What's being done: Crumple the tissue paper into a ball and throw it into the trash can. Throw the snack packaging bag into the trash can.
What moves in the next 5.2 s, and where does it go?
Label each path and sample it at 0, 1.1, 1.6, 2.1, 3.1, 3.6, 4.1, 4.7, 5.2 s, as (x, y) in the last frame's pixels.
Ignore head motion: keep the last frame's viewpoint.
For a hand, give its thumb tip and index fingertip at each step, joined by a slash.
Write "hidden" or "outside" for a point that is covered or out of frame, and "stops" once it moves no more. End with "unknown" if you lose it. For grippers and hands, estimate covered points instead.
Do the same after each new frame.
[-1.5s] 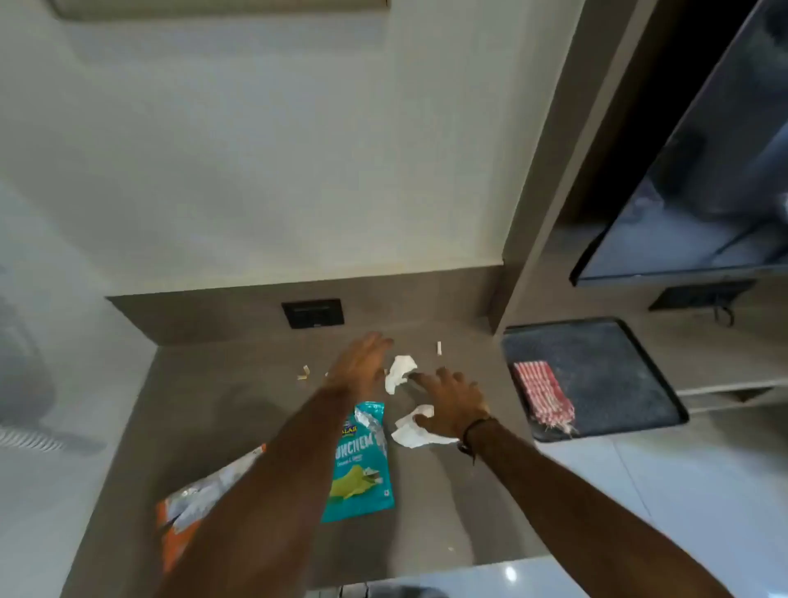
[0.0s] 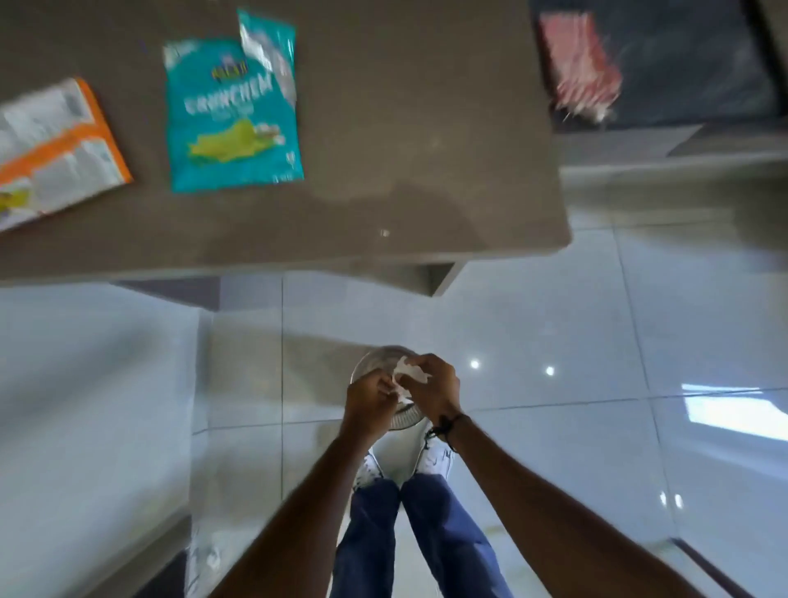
white tissue paper: (408, 372) (380, 372) stops
teal Crunchem snack bag: (234, 111) (215, 87) (266, 128) (184, 73) (137, 97) (131, 138) (132, 176) (353, 353) (401, 387)
orange and white snack bag: (52, 153) (43, 162) (136, 183) (160, 195) (136, 210) (55, 191) (54, 247) (333, 324) (394, 377)
left hand: (387, 397)/(393, 391) (44, 172)/(81, 183) (25, 108)/(1, 71) (37, 102)/(58, 119) outside/(47, 97) outside/(24, 44) outside/(43, 112) (291, 373)/(282, 363) (369, 402)/(371, 380)
right hand: (395, 379)/(403, 366) (208, 129)/(222, 112) (224, 100)/(298, 75) (90, 108)/(104, 85) (79, 80)/(123, 79) (97, 170)/(146, 96) (75, 148)/(168, 129) (394, 344)/(386, 330) (421, 388)/(417, 367)

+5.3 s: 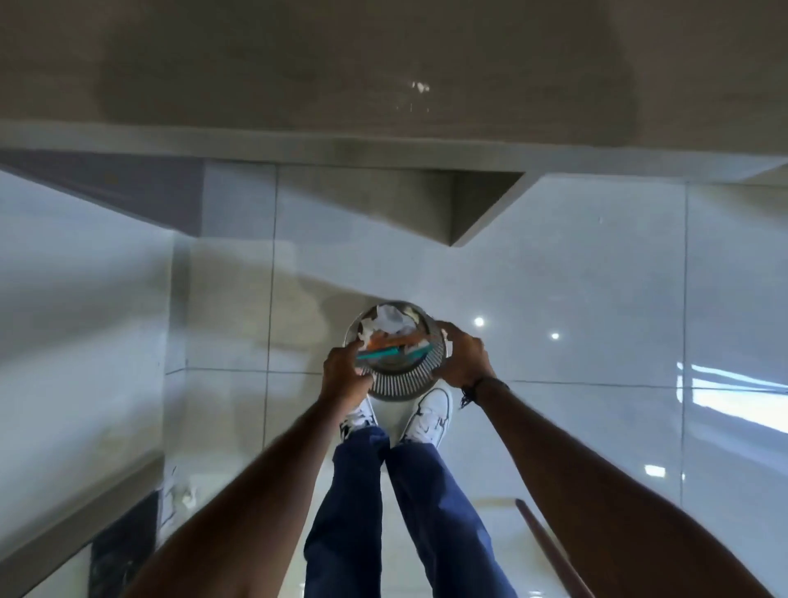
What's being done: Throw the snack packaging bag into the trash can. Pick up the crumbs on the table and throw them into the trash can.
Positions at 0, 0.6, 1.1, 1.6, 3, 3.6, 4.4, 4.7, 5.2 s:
teal Crunchem snack bag: (394, 354) (395, 337) stops
small white crumb stick: outside outside outside outside outside outside outside (332, 325) hidden
left hand: (363, 379)/(363, 348) (256, 264)/(295, 263) outside outside outside outside outside (350, 336)/(345, 341) (403, 362)/(402, 350)
right hand: (432, 366)/(433, 330) (464, 268)/(457, 216) unknown

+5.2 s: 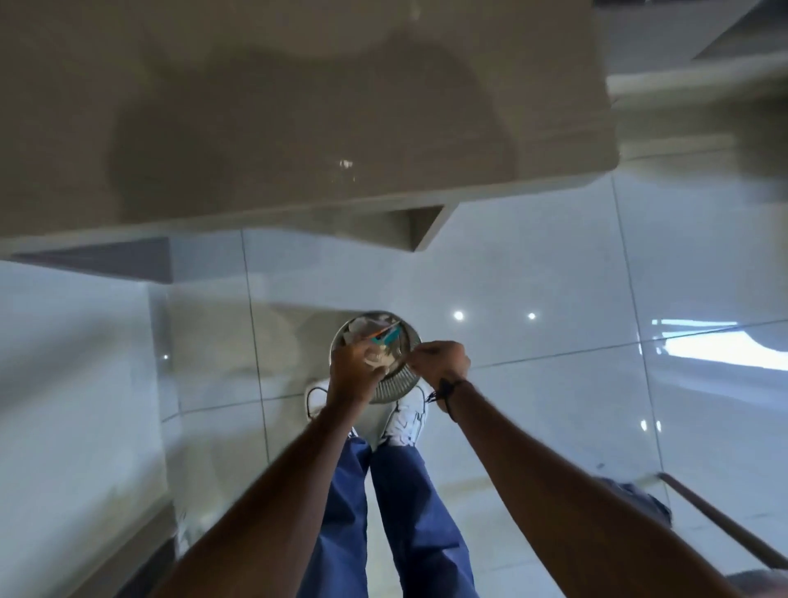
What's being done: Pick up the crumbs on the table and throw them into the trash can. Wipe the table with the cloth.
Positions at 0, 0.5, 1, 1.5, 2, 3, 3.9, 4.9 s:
perforated steel trash can: (376, 355) (376, 355) (376, 355) (376, 355) (376, 355) (376, 355) (390, 438) (260, 393)
left hand: (385, 365)/(381, 354) (356, 366)/(363, 370) outside outside outside (347, 382)/(347, 371) (325, 516)/(311, 475) (187, 398)/(170, 411)
right hand: (406, 355)/(411, 351) (412, 366)/(409, 367) outside outside outside (420, 370)/(435, 366) (487, 489)/(488, 500) outside

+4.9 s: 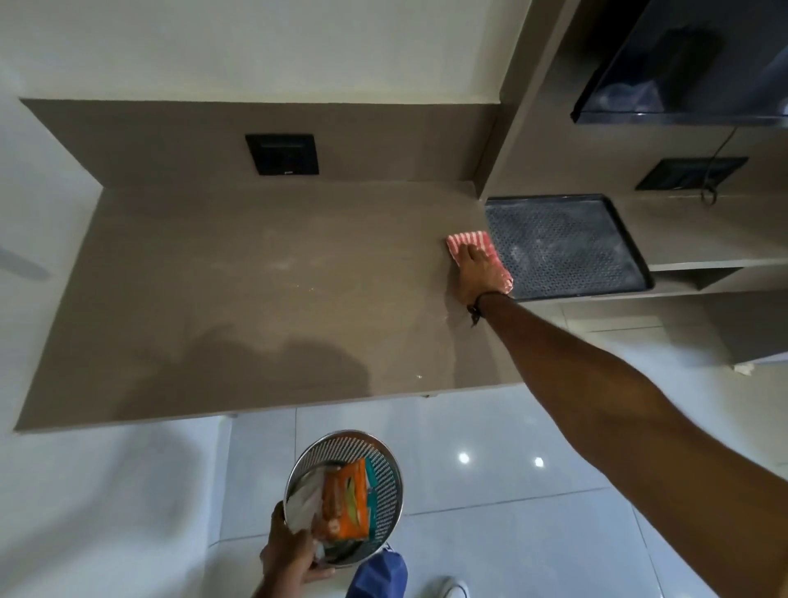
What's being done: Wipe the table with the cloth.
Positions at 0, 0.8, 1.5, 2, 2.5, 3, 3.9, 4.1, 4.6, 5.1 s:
perforated steel trash can: (343, 498) (350, 454) (326, 443) (305, 446) (291, 445) (301, 457) (407, 475) (412, 469) (405, 470) (411, 464)
red and white checked cloth: (478, 255) (427, 310) (383, 266) (302, 330) (276, 315) (337, 331) (451, 316) stops
left hand: (331, 488)/(309, 500) (328, 462)/(313, 467) (303, 431)/(283, 447) (276, 431)/(265, 450) (250, 436)/(253, 457) (275, 467)/(262, 476) (379, 491)/(375, 472) (389, 481)/(382, 471) (385, 490)/(380, 476) (401, 508)/(395, 494)
right hand: (462, 278)/(465, 246) (436, 340)/(430, 317) (383, 288)/(377, 267) (333, 306)/(323, 308) (288, 327)/(266, 317) (359, 333)/(349, 324) (451, 500)/(448, 490) (446, 487)/(445, 479) (435, 486)/(435, 476) (451, 491)/(444, 486)

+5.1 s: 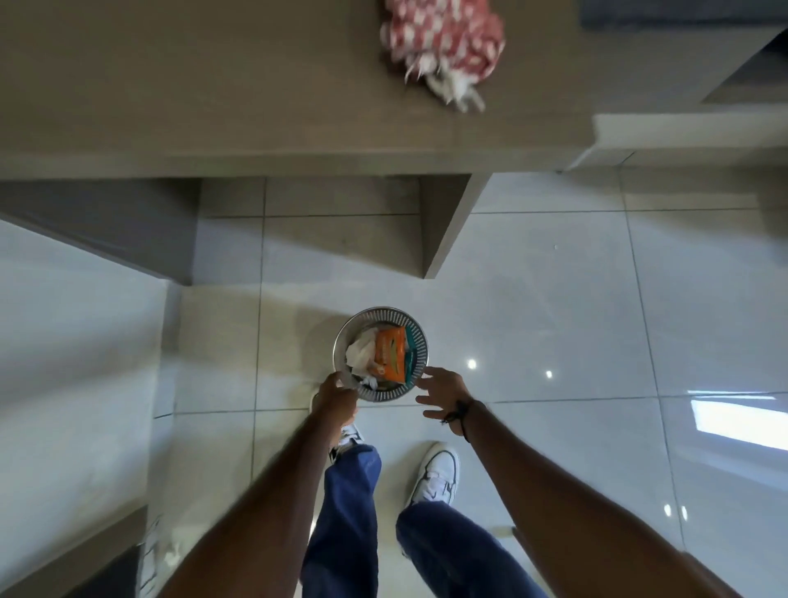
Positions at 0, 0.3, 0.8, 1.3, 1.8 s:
red and white checked cloth: (443, 43) (443, 43) outside outside outside
left hand: (357, 394)/(353, 377) (373, 381)/(380, 354) outside outside outside
right hand: (426, 378)/(420, 373) (430, 366)/(413, 357) outside outside outside

